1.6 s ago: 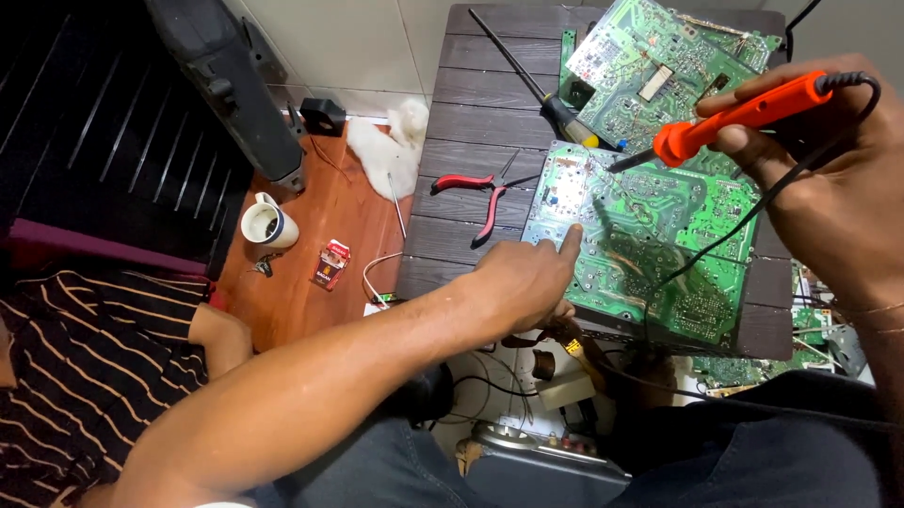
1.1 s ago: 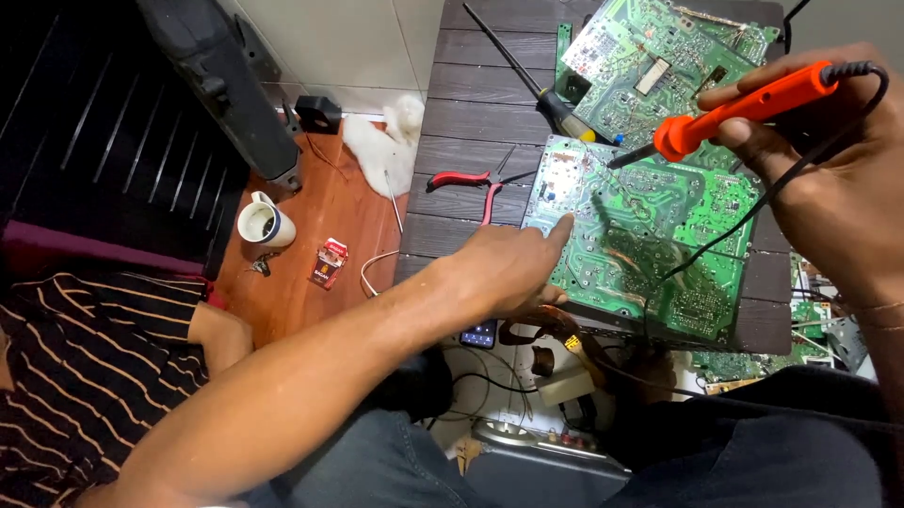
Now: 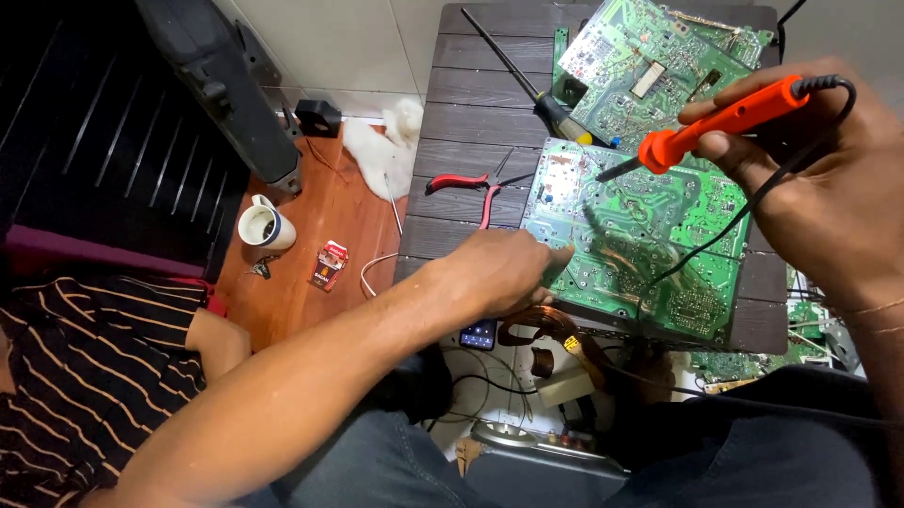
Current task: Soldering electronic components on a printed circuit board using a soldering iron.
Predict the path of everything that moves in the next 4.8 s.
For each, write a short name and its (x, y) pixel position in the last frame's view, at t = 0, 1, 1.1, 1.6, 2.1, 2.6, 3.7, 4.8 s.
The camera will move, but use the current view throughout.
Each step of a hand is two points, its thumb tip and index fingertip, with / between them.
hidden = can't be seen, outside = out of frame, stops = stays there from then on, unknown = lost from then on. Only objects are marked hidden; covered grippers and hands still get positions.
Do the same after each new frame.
orange soldering iron: (710, 130) (711, 166) (713, 171) (707, 185) (691, 196) (684, 200) (679, 204) (667, 209)
green printed circuit board: (636, 240) (636, 240) (636, 240) (636, 240) (636, 240) (619, 236) (614, 238) (608, 243)
left hand: (540, 293)/(569, 250) (539, 286)/(553, 268) (536, 288)/(543, 281) (536, 305)/(555, 288) (537, 316)/(551, 300) (564, 319)/(558, 300) (553, 298)/(531, 304) (551, 302)/(534, 308)
right hand: (703, 136)/(732, 96) (707, 174)/(732, 133) (709, 177)/(725, 144) (703, 194)/(718, 162) (688, 209)/(705, 169) (684, 213)/(694, 172) (677, 213)/(687, 180) (666, 221)/(679, 183)

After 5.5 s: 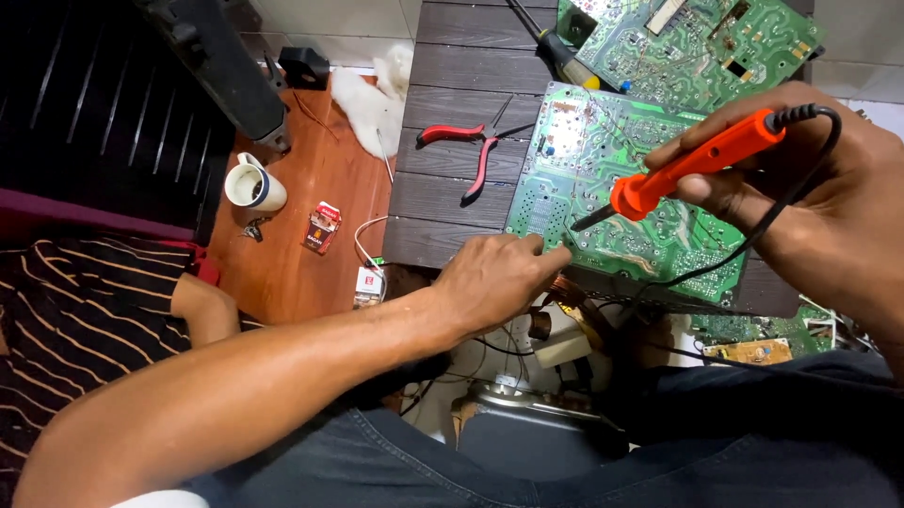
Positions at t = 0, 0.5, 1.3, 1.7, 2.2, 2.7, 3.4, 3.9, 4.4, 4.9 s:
orange soldering iron: (682, 169) (675, 171) (656, 182) (649, 187) (639, 190) (638, 184) (648, 171) (636, 184) (636, 191) (635, 201)
left hand: (529, 266)/(548, 258) (513, 269)/(554, 264) (526, 263)/(541, 262) (524, 264)/(539, 263) (528, 264)/(535, 265) (538, 267)/(531, 264) (534, 270)/(535, 263) (544, 269)/(527, 266) stops
right hand: (683, 186)/(695, 142) (679, 185)/(684, 142) (649, 196)/(655, 166) (645, 205)/(644, 163) (649, 200)/(633, 173) (639, 187)/(629, 162) (643, 176)/(653, 142) (635, 189)/(628, 163) (640, 199)/(632, 177) (651, 216)/(629, 197)

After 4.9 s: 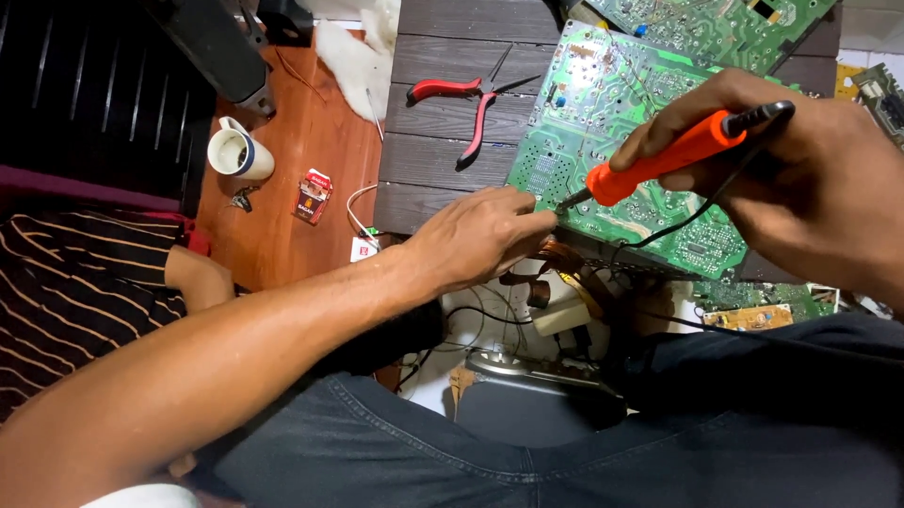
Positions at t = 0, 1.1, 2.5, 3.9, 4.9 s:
right hand: (671, 174)/(648, 153) (657, 169)/(674, 134) (667, 169)/(655, 142) stops

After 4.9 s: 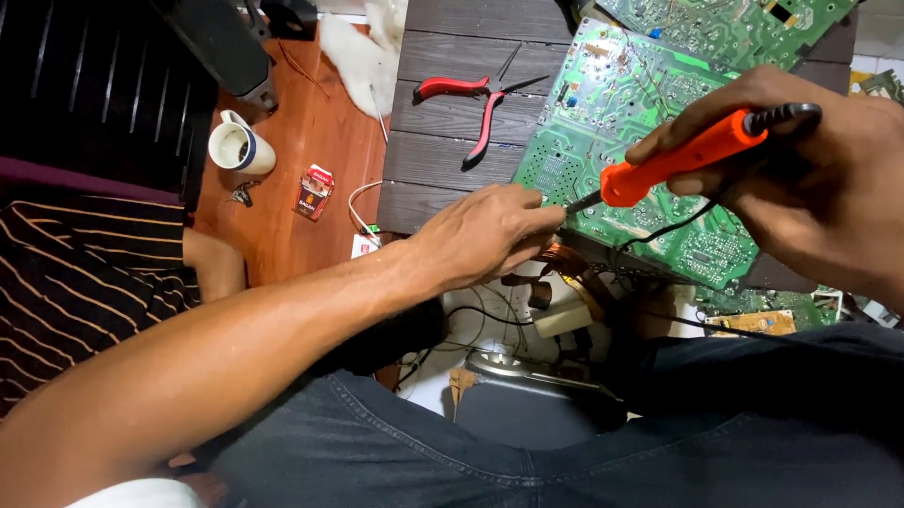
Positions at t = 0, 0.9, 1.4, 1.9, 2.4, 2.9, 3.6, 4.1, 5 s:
orange soldering iron: (672, 161) (678, 159) (674, 160) (680, 150) (682, 152) (682, 149) (686, 152) stops
left hand: (543, 237)/(533, 229) (551, 237)/(539, 228) (552, 235)/(532, 228) (539, 227)/(545, 223) (570, 230)/(544, 222) (564, 230)/(530, 204) (567, 234)/(516, 155) (564, 243)/(524, 170) (566, 242)/(528, 156)
right hand: (678, 174)/(667, 142) (681, 172)/(679, 142) (679, 166)/(670, 143) (683, 156)/(679, 128) (685, 167)/(678, 130) (683, 161)/(679, 126) (681, 163)/(691, 132) (694, 163)/(695, 131) (693, 169)/(691, 135)

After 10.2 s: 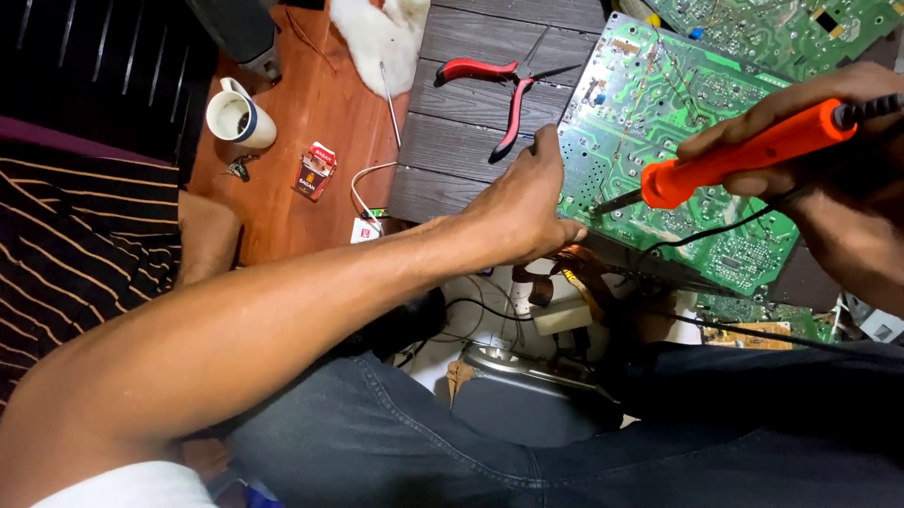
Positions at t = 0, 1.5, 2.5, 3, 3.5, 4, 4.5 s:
orange soldering iron: (730, 158) (723, 134) (735, 118) (727, 114) (748, 113) (735, 118) (732, 116)
right hand: (736, 170)/(744, 129) (709, 133)/(743, 103) (725, 110)/(765, 79) (717, 108)/(776, 70) (736, 111)/(738, 96) (723, 119)/(750, 89) (719, 114)/(755, 88)

